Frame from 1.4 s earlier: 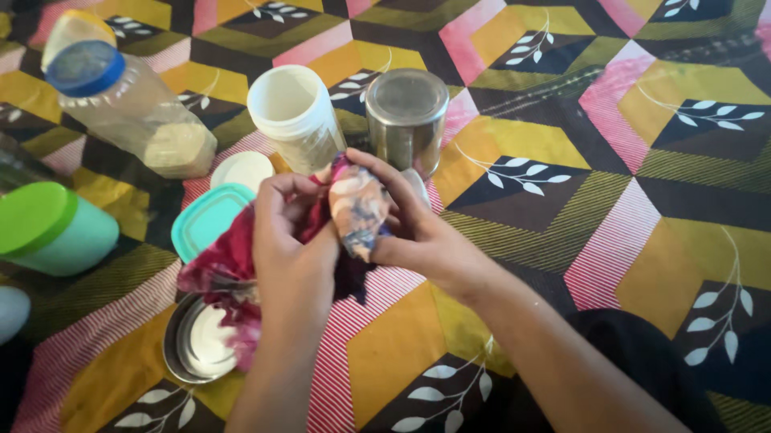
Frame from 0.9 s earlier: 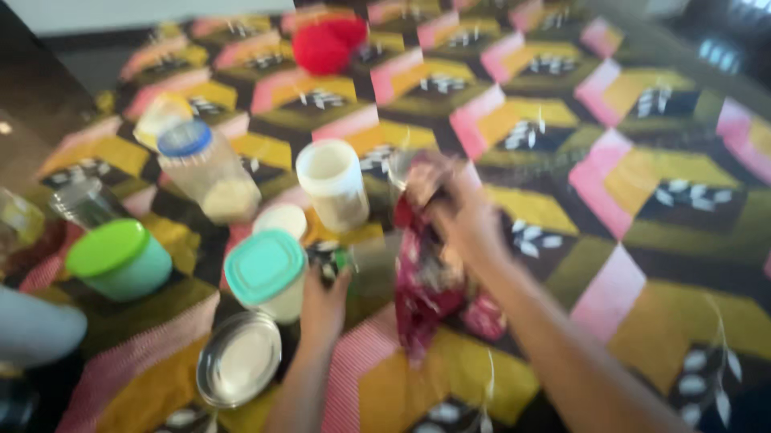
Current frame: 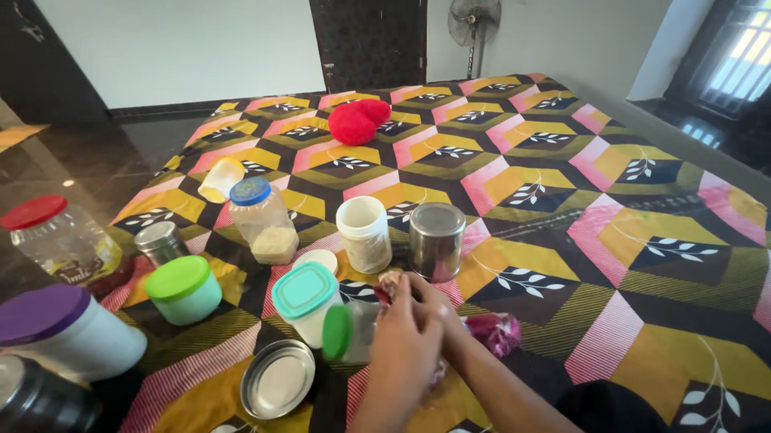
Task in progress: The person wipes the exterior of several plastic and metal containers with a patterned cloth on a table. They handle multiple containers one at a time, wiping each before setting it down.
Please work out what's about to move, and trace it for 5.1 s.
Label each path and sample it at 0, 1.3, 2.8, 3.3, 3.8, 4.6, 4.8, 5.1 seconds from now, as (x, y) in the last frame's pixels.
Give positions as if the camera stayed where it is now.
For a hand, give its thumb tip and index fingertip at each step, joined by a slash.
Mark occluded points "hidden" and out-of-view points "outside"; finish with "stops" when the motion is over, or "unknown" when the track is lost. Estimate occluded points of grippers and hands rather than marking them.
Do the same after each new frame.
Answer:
maroon patterned cloth: (440, 322) (437, 334) (403, 340) (422, 339) (373, 319) (375, 334) (358, 311) (386, 337)
clear jar with green spice: (364, 332) (359, 356) (335, 356) (348, 350) (347, 340) (350, 339) (353, 341) (357, 344)
dark green jar lid: (336, 332) (317, 355) (297, 345) (290, 366) (312, 337) (323, 335) stops
left hand: (433, 322)/(400, 281) (322, 332)/(317, 336) (309, 328)/(286, 328) (295, 345)/(287, 357) (334, 326)/(299, 315) (340, 328)/(308, 317) stops
right hand: (394, 291)/(388, 279) (378, 336)/(385, 305) (352, 344)/(353, 320) (410, 365)/(406, 346) (380, 317)/(380, 296) (380, 335)/(380, 313) (358, 336)/(356, 313) (395, 324)/(389, 312)

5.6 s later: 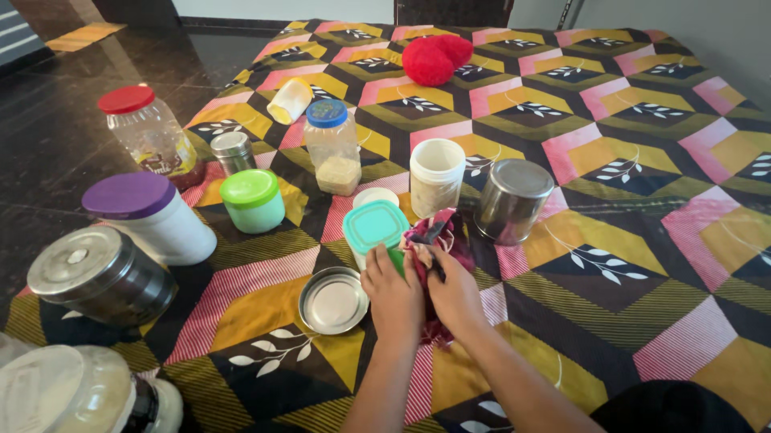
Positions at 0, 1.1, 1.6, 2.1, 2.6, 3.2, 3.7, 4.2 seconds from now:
maroon patterned cloth: (436, 259) (455, 281) (466, 304) (512, 209) (448, 218) (465, 238) (454, 178) (424, 217)
clear jar with green spice: hidden hidden (447, 275) (428, 216) (369, 228) (357, 219) (390, 230) (352, 229)
dark green jar lid: (396, 261) (416, 264) (420, 262) (356, 245) (343, 276) (345, 285) stops
left hand: (413, 258)/(380, 244) (437, 262)/(397, 241) (446, 259)/(404, 230) (355, 219)/(354, 208) (309, 239)/(339, 225) (292, 248)/(327, 230) (307, 242)/(351, 221) (296, 240)/(333, 224)
right hand: (433, 271)/(432, 249) (462, 263)/(461, 250) (480, 307)/(482, 283) (534, 160)/(511, 157) (463, 188)/(459, 155) (454, 189)/(441, 158) (423, 113)/(417, 93) (411, 154)/(394, 118)

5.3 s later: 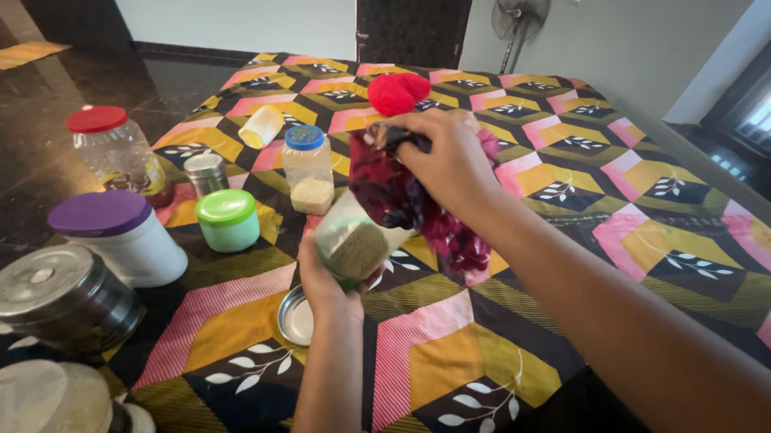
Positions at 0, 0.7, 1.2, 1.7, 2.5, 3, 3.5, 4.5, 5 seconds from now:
maroon patterned cloth: (416, 198) (445, 274) (434, 258) (466, 303) (374, 243) (417, 249) (419, 269) (420, 270) (414, 285)
clear jar with green spice: (361, 237) (420, 274) (437, 278) (450, 280) (455, 285) (448, 258) (454, 260) (454, 267) (453, 273)
dark green jar lid: (343, 279) (393, 259) (412, 276) (429, 262) (443, 260) (478, 248) (481, 252) (478, 264) (479, 267)
left hand: (305, 237)/(332, 228) (403, 248)/(382, 231) (425, 276)/(404, 257) (445, 263)/(424, 243) (337, 216)/(339, 200) (402, 228)/(406, 218) (427, 248)/(422, 241) (434, 256)/(426, 246) (422, 259)/(415, 263)
right hand: (399, 150)/(386, 127) (423, 232)/(419, 218) (412, 260)/(417, 256) (462, 286)/(462, 280) (420, 228)/(431, 193) (452, 265)/(477, 234) (461, 277)/(476, 230) (461, 295)/(468, 244) (477, 299)/(468, 248)

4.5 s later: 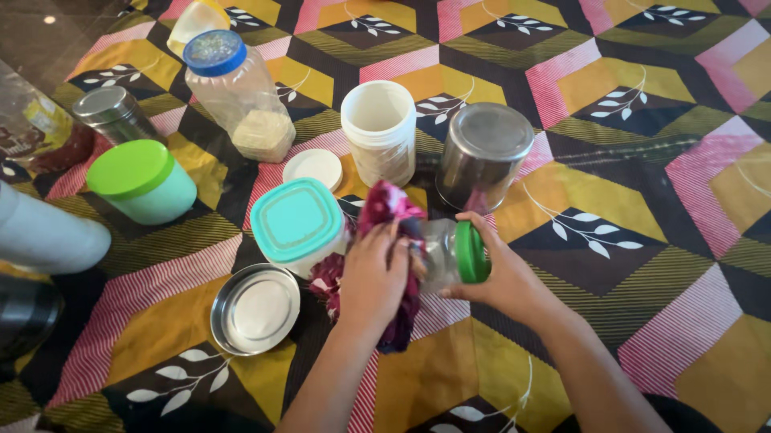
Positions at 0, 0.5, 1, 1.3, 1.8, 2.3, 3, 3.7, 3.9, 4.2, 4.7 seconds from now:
maroon patterned cloth: (383, 259) (379, 276) (375, 279) (373, 282) (372, 278) (388, 298) (405, 229) (377, 247) (360, 264) (389, 254) (438, 285)
clear jar with green spice: (434, 255) (433, 264) (436, 264) (425, 268) (425, 267) (431, 268) (455, 264) hidden hidden hidden hidden
dark green jar lid: (471, 253) (471, 259) (476, 252) (465, 252) (466, 251) (439, 231) hidden hidden hidden hidden hidden
left hand: (404, 239)/(396, 219) (388, 240)/(383, 240) (377, 259)/(374, 242) (367, 260)/(361, 249) (368, 253)/(364, 253) (379, 252)/(383, 255) (482, 268)/(465, 207) (447, 247)/(416, 214) (444, 233)/(400, 208) (459, 284)/(458, 224) (447, 235)/(404, 240)
right hand: (443, 297)/(460, 215) (466, 303)/(458, 224) (470, 238)/(474, 234) (450, 241)/(475, 228) (447, 246)/(473, 220) (445, 260)/(479, 189) (427, 291)/(444, 222) (401, 276)/(434, 232) (403, 277)/(425, 240) (414, 285)/(440, 238) (475, 263)/(447, 240)

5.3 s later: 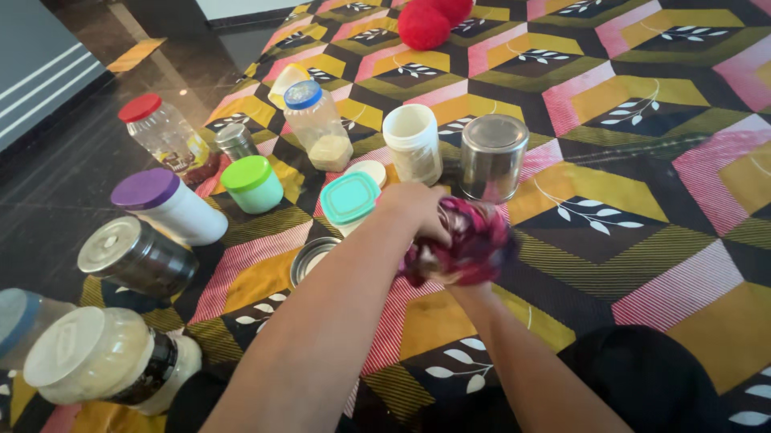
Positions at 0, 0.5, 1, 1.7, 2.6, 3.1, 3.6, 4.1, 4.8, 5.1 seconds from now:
maroon patterned cloth: (464, 241) (486, 224) (466, 247) (385, 209) (422, 246) (398, 222) (322, 116) hidden (287, 353) (261, 309)
clear jar with green spice: (448, 271) (438, 255) (451, 235) (513, 198) (519, 198) stops
dark green jar lid: hidden (447, 224) (438, 184) (352, 178) (444, 226) (473, 215) (461, 153) hidden outside (369, 18)
left hand: (445, 248)/(442, 201) (440, 253)/(461, 196) (443, 219)/(429, 168) (365, 203)/(345, 150) (390, 203)/(390, 192) (362, 180)/(362, 174) (404, 105)/(417, 16) unknown
right hand: (433, 242)/(439, 226) (426, 253)/(463, 210) (424, 255)/(465, 215) (489, 218)/(550, 171) (446, 218)/(441, 221) (478, 206)/(470, 195) outside unknown

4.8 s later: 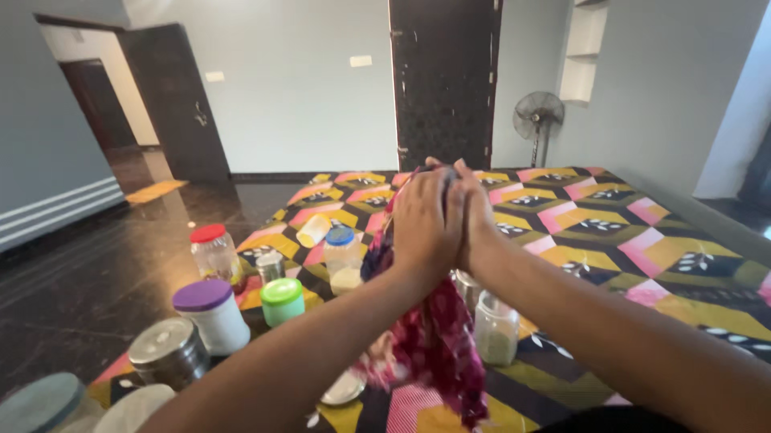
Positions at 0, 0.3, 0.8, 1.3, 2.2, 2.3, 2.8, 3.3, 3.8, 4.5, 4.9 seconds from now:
maroon patterned cloth: (428, 313) (415, 301) (468, 340) (413, 342) (452, 350) (421, 350) (379, 341) (350, 309) (305, 351) (372, 369) (311, 274)
dark green jar lid: (456, 204) (451, 220) (415, 198) (435, 226) (442, 213) (445, 218) (425, 231) (380, 212) (345, 242) (373, 243) (414, 306)
left hand: (459, 183)/(444, 164) (430, 264)/(444, 246) (426, 204)/(424, 207) (424, 272)/(438, 256) (453, 258)/(463, 227) (432, 267)/(455, 239) (398, 238)/(407, 213) (365, 259)/(383, 238) (321, 272)/(327, 222) (348, 269)/(347, 259) (266, 203)/(273, 192)
right hand: (462, 161)/(430, 163) (447, 183)/(415, 199) (427, 182)/(403, 213) (439, 187)/(406, 216) (455, 175)/(417, 195) (452, 175)/(412, 197) (423, 191)/(397, 208) (391, 179)/(358, 197) (343, 207)/(323, 213) (374, 211)/(364, 227) (379, 259)/(391, 222)

